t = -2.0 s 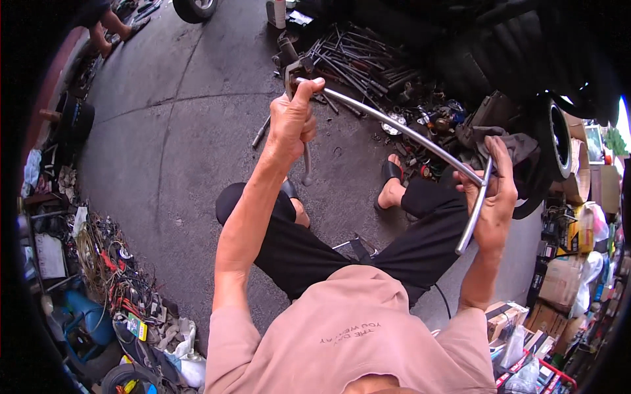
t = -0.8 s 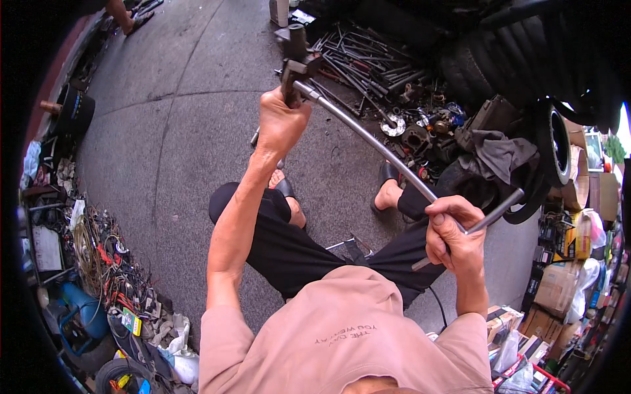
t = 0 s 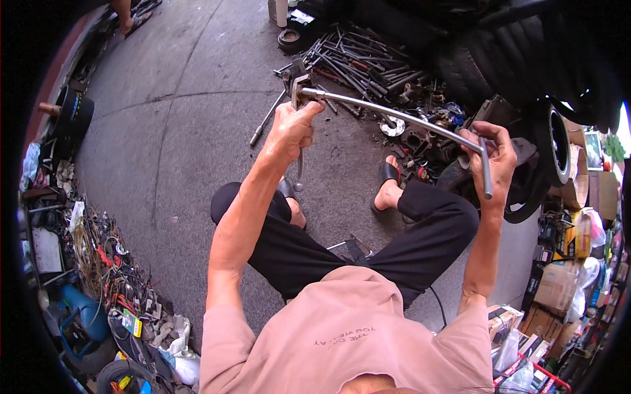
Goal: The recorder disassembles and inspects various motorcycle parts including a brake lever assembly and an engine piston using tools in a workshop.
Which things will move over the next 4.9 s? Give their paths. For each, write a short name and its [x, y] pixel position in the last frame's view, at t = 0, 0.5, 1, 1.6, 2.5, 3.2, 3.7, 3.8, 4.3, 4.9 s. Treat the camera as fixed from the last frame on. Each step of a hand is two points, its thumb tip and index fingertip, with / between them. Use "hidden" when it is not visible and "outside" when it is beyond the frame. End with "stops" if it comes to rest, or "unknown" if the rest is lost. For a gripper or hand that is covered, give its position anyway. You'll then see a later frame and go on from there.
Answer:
brake lever assembly with master cylinder: [299, 86] [294, 86] [294, 66] [291, 68] [303, 79] [319, 94] [313, 85] [319, 83] [315, 78] [307, 78]
T-handle socket wrench: [409, 119] [403, 108] [414, 107] [410, 119] [410, 141] [417, 157] [422, 131] [424, 138] [433, 130] [427, 128]
left hand: [319, 108]/[316, 112] [317, 108]/[309, 114] [300, 78]/[292, 108] [298, 82]/[302, 110] [335, 96]/[316, 119] [334, 106]/[316, 135] [323, 91]/[308, 124] [323, 93]/[309, 128] [325, 90]/[320, 122] [325, 90]/[317, 120]
right hand: [459, 134]/[477, 125] [470, 134]/[473, 122] [483, 148]/[486, 129] [478, 159]/[462, 145] [476, 174]/[455, 197] [484, 160]/[512, 133] [496, 163]/[476, 144] [466, 179]/[469, 152] [492, 149]/[510, 157] [497, 179]/[496, 150]

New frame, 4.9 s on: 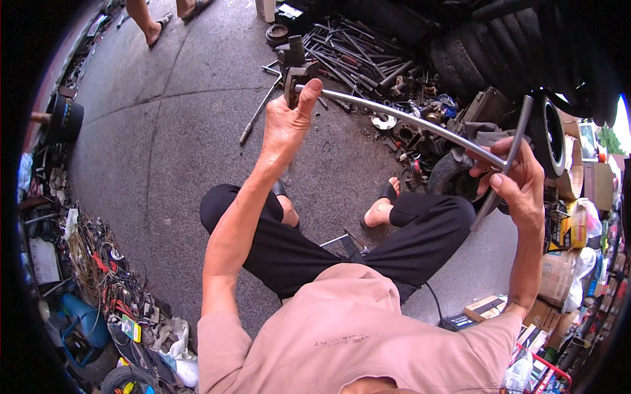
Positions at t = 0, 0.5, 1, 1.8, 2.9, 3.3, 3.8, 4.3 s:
brake lever assembly with master cylinder: [297, 73] [311, 79] [333, 143] [337, 101] [331, 75] [350, 74] [341, 74] [329, 78]
T-handle socket wrench: [422, 123] [394, 165] [391, 199] [425, 149] [433, 149] [449, 150] [424, 151] [398, 152]
left hand: [316, 85]/[308, 115] [325, 88]/[307, 115] [348, 152]/[314, 161] [336, 108]/[323, 136] [332, 98]/[338, 102] [349, 106]/[353, 104] [328, 92]/[327, 115] [328, 99]/[324, 83]
right hand: [495, 175]/[494, 146] [457, 243]/[450, 221] [440, 234]/[445, 230] [472, 212]/[467, 163] [536, 204]/[502, 149] [526, 231]/[506, 189] [463, 209]/[459, 184] [441, 207]/[434, 187]

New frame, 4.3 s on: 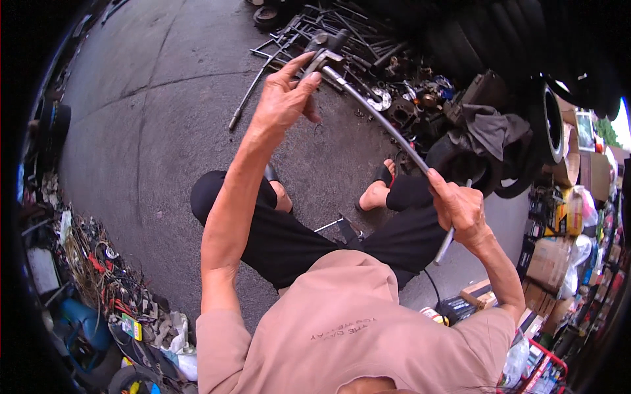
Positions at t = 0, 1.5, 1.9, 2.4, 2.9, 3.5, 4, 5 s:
brake lever assembly with master cylinder: [323, 56] [383, 89] [382, 85] [299, 80] [309, 88] [303, 75] [318, 82] [319, 76]
T-handle socket wrench: [394, 133] [325, 157] stops
left hand: [322, 77]/[318, 61] [370, 113]/[359, 92] [366, 116]/[353, 120] [292, 80]/[299, 98] [305, 88]/[313, 107] [307, 83]/[298, 92] [321, 89]/[313, 97] [323, 83]/[316, 91]
right hand: [442, 190]/[436, 169] [349, 142]/[345, 134] [349, 134]/[341, 126] [297, 109]/[294, 106] [298, 85]/[299, 89] outside outside outside

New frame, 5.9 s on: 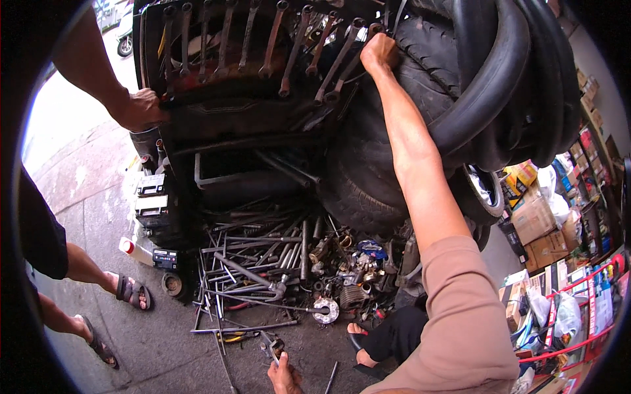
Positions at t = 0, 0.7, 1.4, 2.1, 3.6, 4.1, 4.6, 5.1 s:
brake lever assembly with master cylinder: [272, 348] [256, 348] [263, 346] [256, 355] [251, 354] [253, 353] [255, 363] [272, 368]
left hand: [284, 354]/[284, 363] [268, 356]/[271, 364] [266, 356]/[270, 362] [254, 363]/[256, 369] [253, 365]/[265, 368] [253, 363]/[264, 365] [258, 371]/[266, 372] [282, 372]/[286, 371]
right hand: [375, 44]/[376, 45] [368, 38]/[365, 44] [363, 43]/[366, 43] [330, 77]/[357, 66] [353, 60]/[349, 58] [354, 53]/[347, 61] [340, 52]/[344, 58] [358, 46]/[365, 48]

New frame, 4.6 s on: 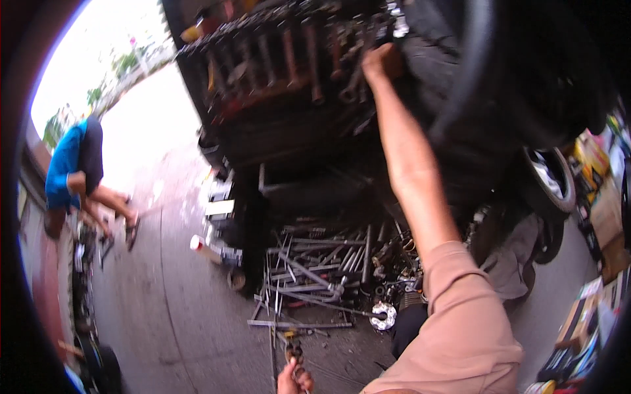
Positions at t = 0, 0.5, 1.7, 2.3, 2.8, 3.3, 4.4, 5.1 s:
brake lever assembly with master cylinder: [293, 353] [303, 359] outside outside outside outside outside outside
T-handle socket wrench: [355, 382] [355, 382] [355, 382] [355, 382] [355, 382] [355, 382] [355, 382] [349, 368]
small silver combination wrench: hidden hidden [270, 364] [289, 382] outside outside outside outside
left hand: [292, 360]/[301, 364] [310, 365]/[316, 365] outside outside outside outside outside outside
right hand: [376, 48]/[383, 53] [401, 40]/[410, 40] [277, 369]/[277, 367] [288, 377]/[288, 375] outside outside outside [366, 377]/[369, 371]

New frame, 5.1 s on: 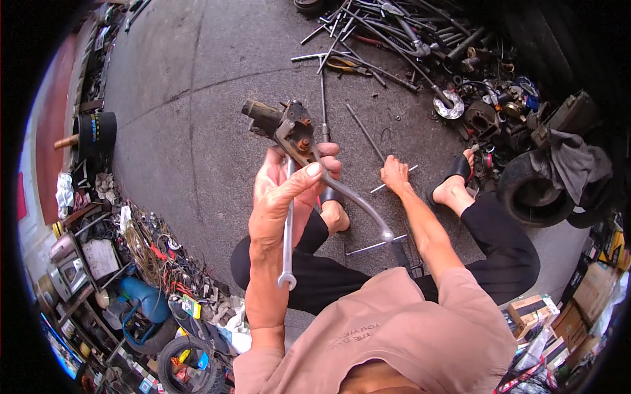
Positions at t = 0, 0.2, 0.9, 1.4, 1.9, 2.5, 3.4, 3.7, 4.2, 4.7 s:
brake lever assembly with master cylinder: [294, 136] [293, 147] [297, 133] [334, 144] [358, 150] [351, 142] [360, 136] [372, 153] [398, 166] [387, 151]
T-handle socket wrench: [376, 148] [380, 144] [487, 237] [462, 270] [445, 279] [443, 280] [500, 232] [505, 266] [529, 218] [521, 231]
small silver combination wrench: [288, 225] [292, 231] [306, 241] [307, 256] [309, 253] [318, 243] hidden hidden [363, 246] [361, 242]
left hand: [317, 165]/[307, 138] [325, 167]/[329, 147] [328, 166]/[330, 144] [353, 188]/[361, 160] [357, 194]/[367, 165] [367, 181]/[364, 152] [375, 170]/[379, 156] [384, 181]/[387, 170] [375, 194]/[412, 172] [365, 170]/[391, 168]
right hand: [387, 167]/[393, 163] [398, 159]/[404, 160] [532, 317]/[522, 295] [510, 339]/[499, 322] [492, 328]/[474, 335] [480, 334]/[473, 326] [543, 292]/[566, 272] [564, 343]/[576, 299] [576, 292]/[584, 265] [563, 309]/[574, 284]

